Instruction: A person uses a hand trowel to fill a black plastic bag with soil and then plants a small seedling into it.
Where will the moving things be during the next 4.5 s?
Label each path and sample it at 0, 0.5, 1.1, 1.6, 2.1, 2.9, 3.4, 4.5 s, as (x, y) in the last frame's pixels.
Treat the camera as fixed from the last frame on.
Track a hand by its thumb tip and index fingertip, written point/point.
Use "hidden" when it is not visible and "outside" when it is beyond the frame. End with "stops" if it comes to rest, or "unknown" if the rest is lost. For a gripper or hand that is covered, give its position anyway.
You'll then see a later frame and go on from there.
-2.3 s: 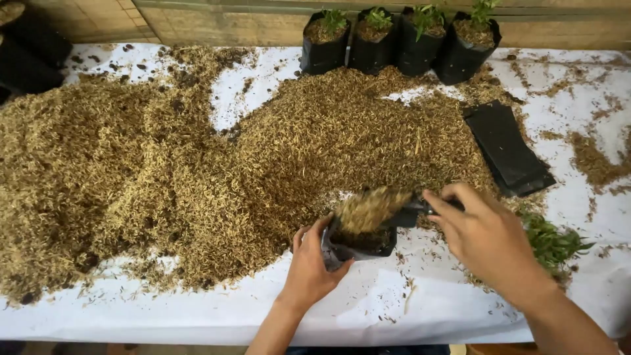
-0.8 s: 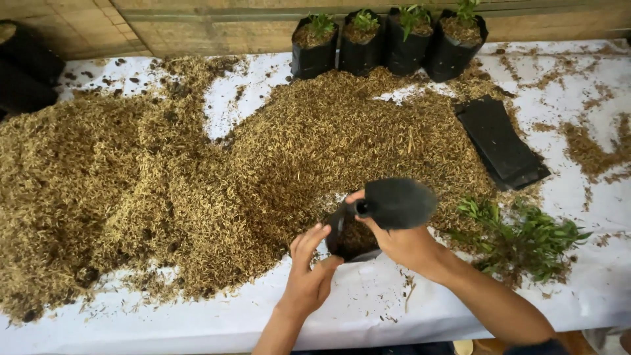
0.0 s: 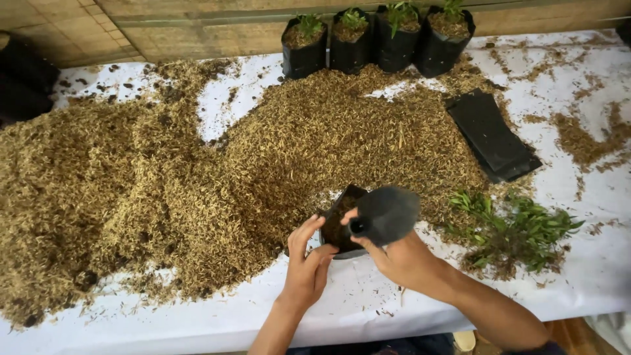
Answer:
black hand trowel: (381, 218) (405, 170) (399, 198) stops
bunch of green seedlings: (513, 233) (513, 233) (513, 233) (497, 211) (463, 216) (439, 229) (422, 225) (445, 215)
left hand: (328, 251)/(335, 249) (353, 264)/(314, 215) (355, 262)/(320, 215) (354, 262)/(321, 215) (396, 286)/(394, 269) (387, 268)/(383, 261) (412, 274)/(401, 256) (392, 263)/(391, 262)
right hand: (355, 237)/(345, 222) (402, 204)/(408, 186) (480, 219)/(481, 204) (495, 210)/(496, 201) (466, 219)/(462, 217) (451, 215)/(448, 210) (415, 244)/(411, 241) (438, 240)/(434, 239)

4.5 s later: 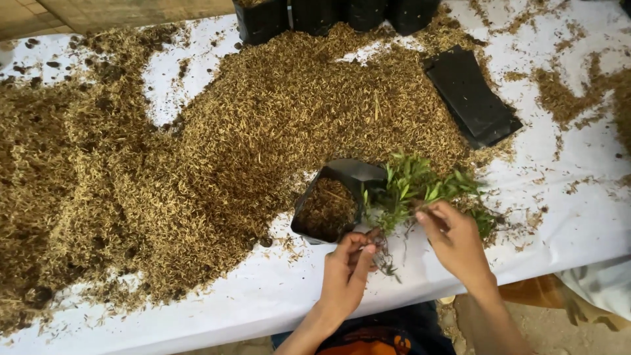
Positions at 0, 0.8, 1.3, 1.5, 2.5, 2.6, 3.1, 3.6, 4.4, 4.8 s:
small green seedling: hidden (380, 218) (382, 226) (379, 223) (372, 227) (372, 228) (375, 222) (374, 229) (371, 232) (376, 222)
bunch of green seedlings: (426, 192) (454, 190) (440, 190) (439, 187) (446, 190) (446, 190) (457, 187) (474, 189) (472, 183) (480, 195)
left hand: (372, 248)/(372, 246) (384, 262)/(372, 246) (375, 265)/(370, 250) (377, 268)/(373, 255) (341, 272)/(337, 261) (346, 272)/(337, 258) (358, 257)/(350, 250) (358, 269)/(347, 256) (339, 281)/(341, 272) (339, 286)/(342, 273)
right hand: (419, 218)/(416, 216) (402, 245)/(397, 240) (442, 198)/(443, 191) (449, 203)/(479, 165) (383, 260)/(370, 244) (389, 251)/(378, 245) (420, 193)/(413, 180) (494, 182)/(493, 154) (454, 187)/(455, 176) (387, 250)/(352, 251)

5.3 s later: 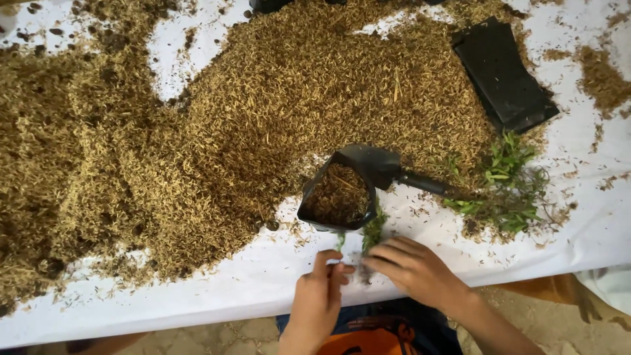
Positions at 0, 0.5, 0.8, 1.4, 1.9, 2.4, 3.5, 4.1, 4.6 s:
small green seedling: (373, 235) (381, 232) (385, 233) (377, 225) (383, 239) (394, 229) (399, 219) (437, 212) (389, 231)
left hand: (340, 268)/(341, 257) (365, 260)/(362, 258) (376, 261)/(373, 263) (372, 263)/(379, 259) (368, 268)/(378, 269) (372, 260)/(382, 271) (348, 253)/(362, 229) (364, 261)/(374, 270) (373, 264)/(378, 253)
right hand: (387, 263)/(364, 260) (395, 253)/(391, 246) (384, 267)/(385, 266) (400, 244)/(394, 247) (468, 197)/(467, 186) (424, 235)/(427, 231) (385, 248)/(379, 251) (409, 242)/(405, 236) (377, 260)/(369, 249)

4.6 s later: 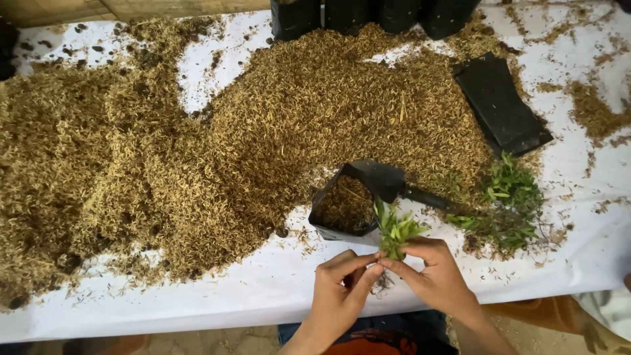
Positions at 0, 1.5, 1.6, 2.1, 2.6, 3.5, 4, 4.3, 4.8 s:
small green seedling: (394, 235) (340, 178) (341, 189) (364, 185) (357, 180) (361, 187) (354, 188) (347, 176) (345, 170)
left hand: (380, 266)/(383, 256) (344, 204)/(342, 195) (342, 210)/(341, 199) (345, 202)/(349, 200) (343, 201)/(339, 200) (348, 235)/(335, 226) (331, 239)/(342, 206) (357, 254)/(342, 211) (333, 204)/(337, 203)
right hand: (382, 263)/(376, 253) (490, 206)/(496, 196) (462, 203)/(468, 194) (376, 217)/(364, 208) (360, 214)/(356, 208) (349, 209)/(348, 200) (347, 208)/(350, 212) (354, 211)/(353, 198) (361, 203)/(350, 190)

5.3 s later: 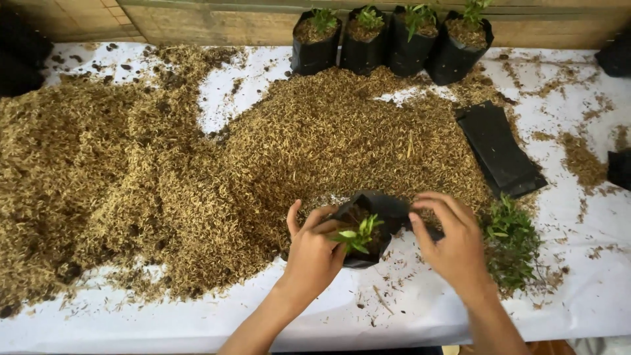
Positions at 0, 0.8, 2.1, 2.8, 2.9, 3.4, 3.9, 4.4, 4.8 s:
black hand trowel: (398, 213) (375, 190) (426, 216) (418, 195) (445, 208) (439, 243) (434, 204) (415, 196) (442, 238)
small green seedling: (360, 236) (352, 239) (358, 228) (364, 233) (361, 227) (358, 224) (366, 229) (360, 231) (358, 215)
left hand: (347, 240)/(352, 241) (344, 247)/(338, 256) (350, 237)/(354, 236) (353, 240)/(351, 238) (352, 237)/(352, 241) (349, 235)/(347, 243) (355, 237)/(352, 235) (355, 243)/(350, 239) (346, 290)/(334, 212)
right hand: (411, 219)/(414, 205) (397, 207)/(386, 188) (381, 237)/(382, 217) (377, 214)/(376, 197) (394, 230)/(394, 211) (384, 255)/(378, 240) (378, 220)/(379, 207) (369, 219)/(372, 200) (389, 254)/(384, 240)

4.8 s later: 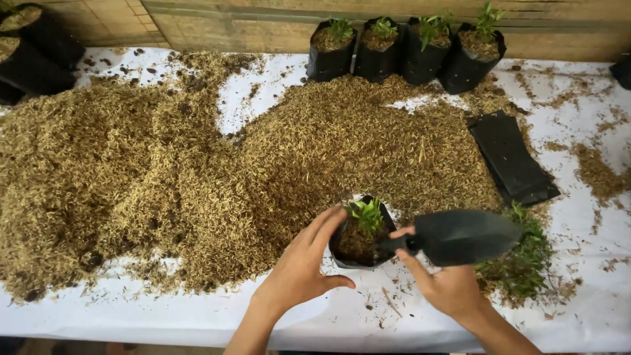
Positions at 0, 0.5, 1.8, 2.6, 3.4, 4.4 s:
black hand trowel: (452, 239) (385, 243) (446, 218) (446, 238) (420, 207) (415, 207)
small green seedling: (367, 216) (367, 216) (367, 216) (383, 224) (384, 242) (385, 235)
left hand: (355, 288)/(345, 211) (359, 273)/(346, 212) (361, 269)/(356, 256) (372, 249)/(371, 236) (379, 274)/(371, 244) (371, 279)/(359, 237)
right hand: (399, 253)/(394, 239) (356, 251)/(351, 230) (400, 234)/(398, 217) (477, 262)/(468, 245) (450, 224)/(446, 198) (430, 230)/(434, 213)

